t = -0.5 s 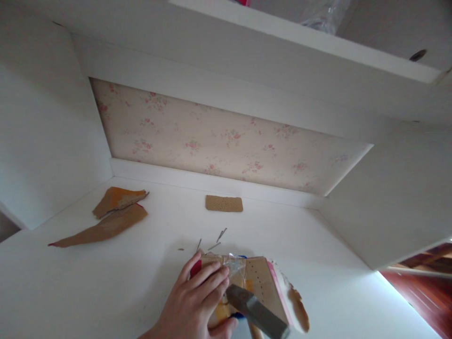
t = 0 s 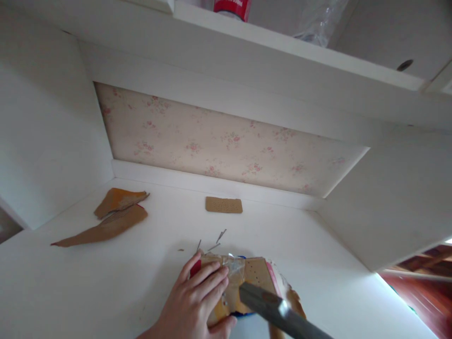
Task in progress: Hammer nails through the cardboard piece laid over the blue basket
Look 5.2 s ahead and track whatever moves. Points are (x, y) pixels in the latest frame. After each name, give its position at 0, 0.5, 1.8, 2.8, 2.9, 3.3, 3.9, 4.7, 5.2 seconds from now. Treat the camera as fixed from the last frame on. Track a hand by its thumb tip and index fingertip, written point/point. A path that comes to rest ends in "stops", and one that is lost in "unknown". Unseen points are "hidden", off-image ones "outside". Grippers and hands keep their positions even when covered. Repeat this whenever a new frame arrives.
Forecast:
hammer with wooden handle: hidden (320, 246) (295, 255) (293, 252) (293, 250) (292, 251) (289, 247) (286, 247) (285, 247)
thin metal nail: (220, 236) (220, 236) (220, 236) (220, 236) (220, 236) (220, 236) (215, 226) hidden hidden
left hand: (228, 310)/(233, 284) (184, 276)/(177, 275) (175, 268)/(166, 292) (177, 268)/(168, 294) (179, 265)/(170, 290) (205, 235)/(191, 253) (227, 236)/(221, 233) (223, 239)/(221, 233) (218, 216)/(213, 221)

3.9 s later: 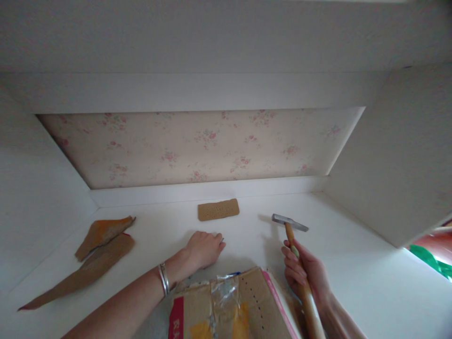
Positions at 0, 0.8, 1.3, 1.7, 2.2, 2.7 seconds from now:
left hand: (224, 246)/(217, 243) (221, 249)/(219, 242) (203, 230)/(201, 235) (207, 275)/(205, 282) (211, 291)/(208, 305) (209, 293)/(207, 305)

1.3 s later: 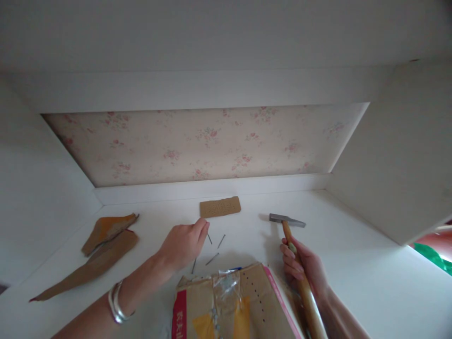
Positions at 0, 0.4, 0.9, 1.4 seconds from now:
left hand: (206, 227)/(203, 232) (210, 269)/(208, 276) (213, 285)/(211, 298) (211, 287)/(210, 299)

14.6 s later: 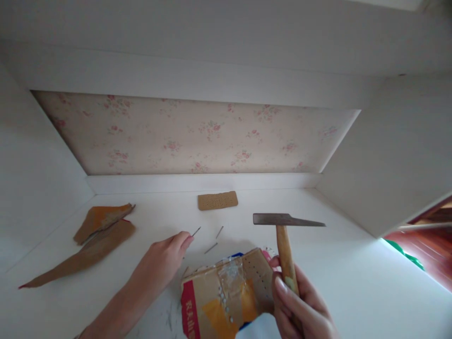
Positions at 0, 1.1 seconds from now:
hammer with wooden handle: (285, 248) (276, 255)
left hand: (187, 241)/(190, 247) (221, 273)/(231, 262)
right hand: (275, 271)/(268, 262) (267, 285)/(266, 269)

